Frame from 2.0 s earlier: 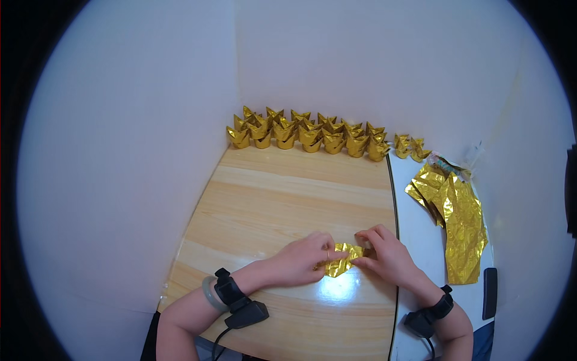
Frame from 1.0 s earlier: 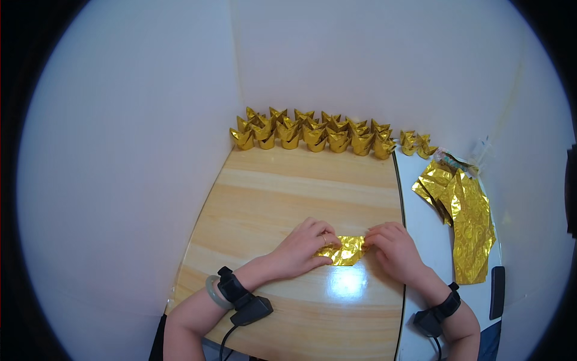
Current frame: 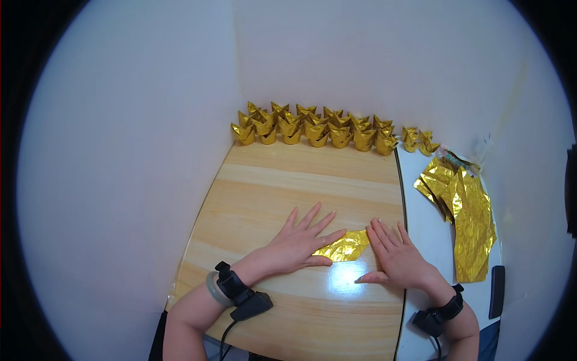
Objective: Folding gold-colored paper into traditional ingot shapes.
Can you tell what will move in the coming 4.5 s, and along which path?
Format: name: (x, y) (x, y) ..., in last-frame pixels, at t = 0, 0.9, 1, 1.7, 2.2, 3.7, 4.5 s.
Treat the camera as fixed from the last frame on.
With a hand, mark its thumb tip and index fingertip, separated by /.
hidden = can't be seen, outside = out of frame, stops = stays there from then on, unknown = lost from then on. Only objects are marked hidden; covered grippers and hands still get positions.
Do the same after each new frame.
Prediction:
gold paper ingot: (344, 246) (346, 249) (345, 250) (351, 266) (349, 267) (348, 260) (347, 267)
right hand: (358, 282)/(371, 228) (355, 270)/(353, 249) (355, 269)/(353, 251) (365, 266)/(366, 252) (360, 256)/(364, 248) (370, 276)/(371, 263) (370, 282)/(350, 271)

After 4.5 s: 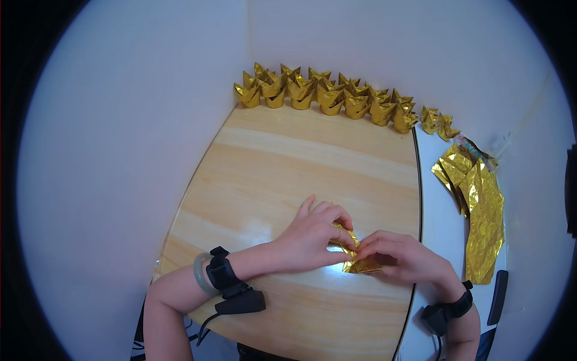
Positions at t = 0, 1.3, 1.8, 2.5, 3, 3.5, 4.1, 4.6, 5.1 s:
gold paper ingot: (353, 253) (351, 251) (343, 249) (342, 247) (342, 236) (344, 244) (341, 246) (341, 263) (357, 234)
left hand: (342, 257)/(347, 250) (352, 239)/(351, 234) (339, 240)/(331, 235) (341, 259)/(339, 237) (329, 232)/(334, 218) (329, 239)/(334, 233) (341, 245)/(338, 235) (351, 254)/(349, 250) (345, 231)/(350, 223)
right hand: (378, 272)/(357, 259) (356, 256)/(365, 233) (358, 254)/(361, 238) (359, 256)/(356, 241) (363, 251)/(367, 239) (356, 255)/(357, 238) (351, 251)/(363, 234) (359, 241)/(362, 246) (372, 242)/(370, 231)

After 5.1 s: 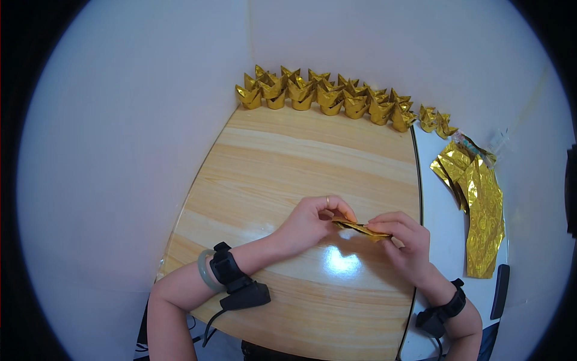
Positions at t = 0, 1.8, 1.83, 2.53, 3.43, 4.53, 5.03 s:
gold paper ingot: (361, 229) (345, 237) (345, 237) (346, 236) (344, 236) (348, 229) (353, 224)
left hand: (348, 227)/(353, 219) (336, 227)/(331, 224) (335, 228)/(329, 225) (335, 231)/(329, 226) (332, 243)/(332, 229) (348, 228)/(347, 221) (349, 224)/(344, 225)
right hand: (375, 238)/(373, 226) (360, 239)/(364, 227) (361, 238)/(364, 227) (388, 255)/(372, 242) (366, 239)/(362, 228) (356, 234)/(361, 226) (363, 227)/(360, 227)

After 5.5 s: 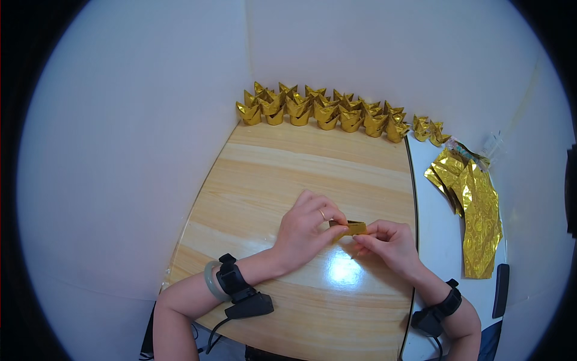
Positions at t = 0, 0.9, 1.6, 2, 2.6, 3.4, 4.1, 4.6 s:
gold paper ingot: (352, 230) (361, 242) (362, 240) (370, 264) (360, 257) (362, 259) (369, 232) (253, 121)
left hand: (342, 228)/(343, 219) (346, 233)/(353, 229) (340, 222)/(345, 218) (347, 268)/(363, 257) (343, 260)/(348, 257) (347, 269)/(351, 259) (344, 234)/(351, 201) (345, 256)/(355, 218)
right hand: (357, 238)/(356, 239) (368, 233)/(355, 236) (373, 223)/(364, 234) (362, 242)/(356, 251) (376, 266)/(375, 260) (379, 268)/(378, 262) (391, 240)/(388, 234) (275, 120)/(272, 117)

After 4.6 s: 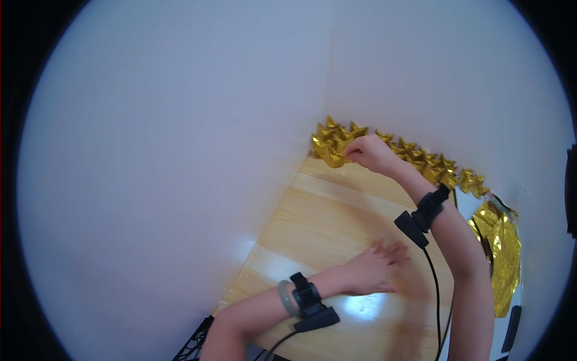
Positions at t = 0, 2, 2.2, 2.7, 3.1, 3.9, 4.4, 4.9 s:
gold paper ingot: (334, 158) (321, 160) stops
gold foil paper sheet: (506, 259) (473, 288) (439, 286) (413, 285) (415, 280) (423, 266) (422, 265) (420, 278)
left hand: (393, 290)/(406, 257) (393, 274)/(405, 240) (400, 272)/(407, 239) (385, 267)/(392, 243) (388, 280)/(394, 248) (386, 298)/(399, 266) (391, 280)/(393, 274) (394, 271)/(384, 271)
right hand: (348, 158)/(345, 154) (457, 273)/(444, 287) (426, 256)/(405, 273) (407, 263)/(423, 228) (403, 295)/(422, 252) (418, 302)/(417, 268) (429, 281)/(426, 274) (426, 281)/(432, 259)

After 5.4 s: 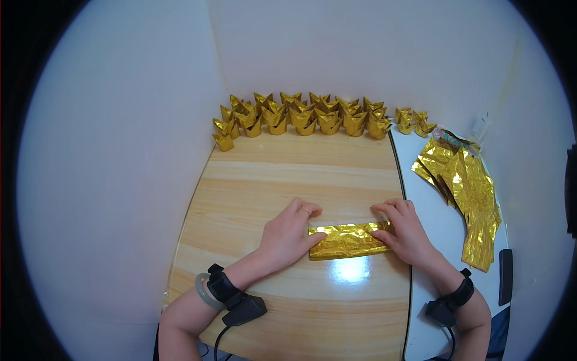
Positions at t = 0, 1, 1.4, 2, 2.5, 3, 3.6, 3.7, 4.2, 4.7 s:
gold foil paper sheet: (349, 241) (351, 229) (349, 226) (347, 225) (350, 221) (349, 231) stops
left hand: (321, 232)/(315, 219) (317, 227)/(315, 219) (311, 217)/(311, 212) (306, 216)/(307, 209) (307, 217)/(310, 210) (306, 247)/(314, 247) (325, 253)/(344, 239) (322, 251)/(342, 236) (324, 248)/(341, 227) (319, 245)/(322, 215)
right hand: (376, 232)/(377, 209) (387, 215)/(385, 215) (388, 215)/(387, 213) (387, 216)/(386, 212) (395, 215)/(395, 210) (393, 242)/(390, 240) (364, 248)/(352, 222) (367, 247)/(356, 222) (345, 267)/(353, 220) (365, 268)/(384, 210)

